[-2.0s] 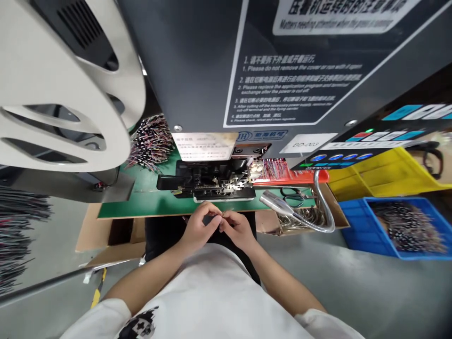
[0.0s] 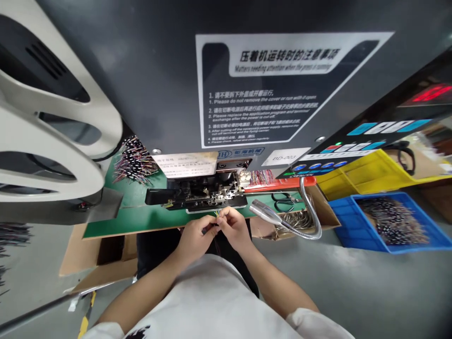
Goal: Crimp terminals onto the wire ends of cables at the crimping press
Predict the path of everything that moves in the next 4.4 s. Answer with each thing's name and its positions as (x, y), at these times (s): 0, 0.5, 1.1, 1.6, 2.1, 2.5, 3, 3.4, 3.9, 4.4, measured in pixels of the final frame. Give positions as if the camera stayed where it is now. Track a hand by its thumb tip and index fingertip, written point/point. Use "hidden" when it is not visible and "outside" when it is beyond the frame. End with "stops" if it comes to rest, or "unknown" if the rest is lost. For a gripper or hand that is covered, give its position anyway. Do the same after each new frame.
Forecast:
short black multi-wire cable: (213, 224) (219, 215) (219, 215) (218, 212) stops
left hand: (220, 226)/(220, 226) (224, 216)/(220, 217) (223, 215)/(221, 218) (223, 213)/(222, 215) stops
right hand: (217, 218)/(220, 220) (223, 209)/(223, 206) (222, 206)/(224, 211) (221, 207)/(220, 204) stops

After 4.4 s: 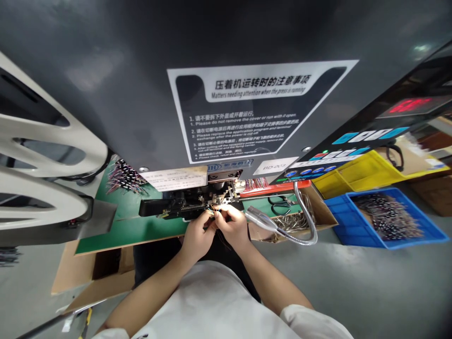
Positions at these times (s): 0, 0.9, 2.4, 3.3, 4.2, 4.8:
right hand: (217, 213)/(213, 210) (218, 213)/(217, 214) (217, 214)/(215, 211) (217, 213)/(219, 216) (217, 214)/(218, 214) (215, 214)/(220, 217)

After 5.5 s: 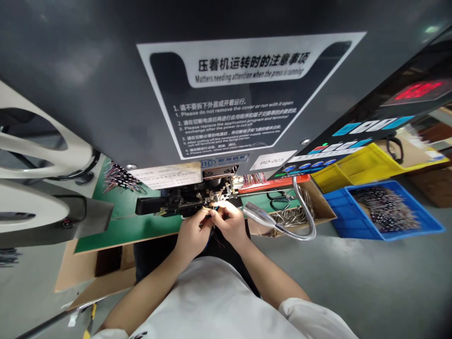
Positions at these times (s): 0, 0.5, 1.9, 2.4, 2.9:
right hand: (213, 211)/(212, 207) (214, 211)/(217, 214) (216, 210)/(212, 207) (215, 209)/(213, 210) (215, 210)/(219, 214)

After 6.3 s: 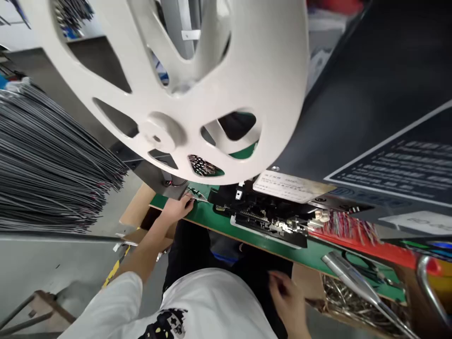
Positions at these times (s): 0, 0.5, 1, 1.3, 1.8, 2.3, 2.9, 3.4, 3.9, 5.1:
short black multi-wire cable: hidden (204, 221) (244, 250) (256, 253) (259, 248) (253, 250) (264, 251) (273, 250) (270, 242) (270, 239)
right hand: (272, 279)/(271, 275) (220, 249)/(217, 241) (247, 251)/(245, 252) (253, 256)/(252, 257) (261, 248)/(263, 251) (261, 248)/(264, 251) (273, 246)/(274, 249) (276, 251)/(275, 247) (279, 237)/(279, 235) (279, 236)/(274, 229)

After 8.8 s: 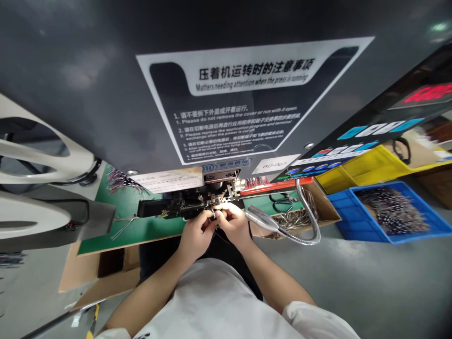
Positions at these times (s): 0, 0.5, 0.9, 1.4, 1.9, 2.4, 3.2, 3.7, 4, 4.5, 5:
right hand: (217, 212)/(214, 210) (215, 214)/(216, 213) (218, 214)/(215, 211) (217, 213)/(217, 212) (218, 215)/(212, 213) (217, 211)/(216, 215) (217, 212)/(215, 211) (216, 214)/(219, 213) (218, 213)/(217, 214) (217, 212)/(216, 212) (218, 212)/(219, 218)

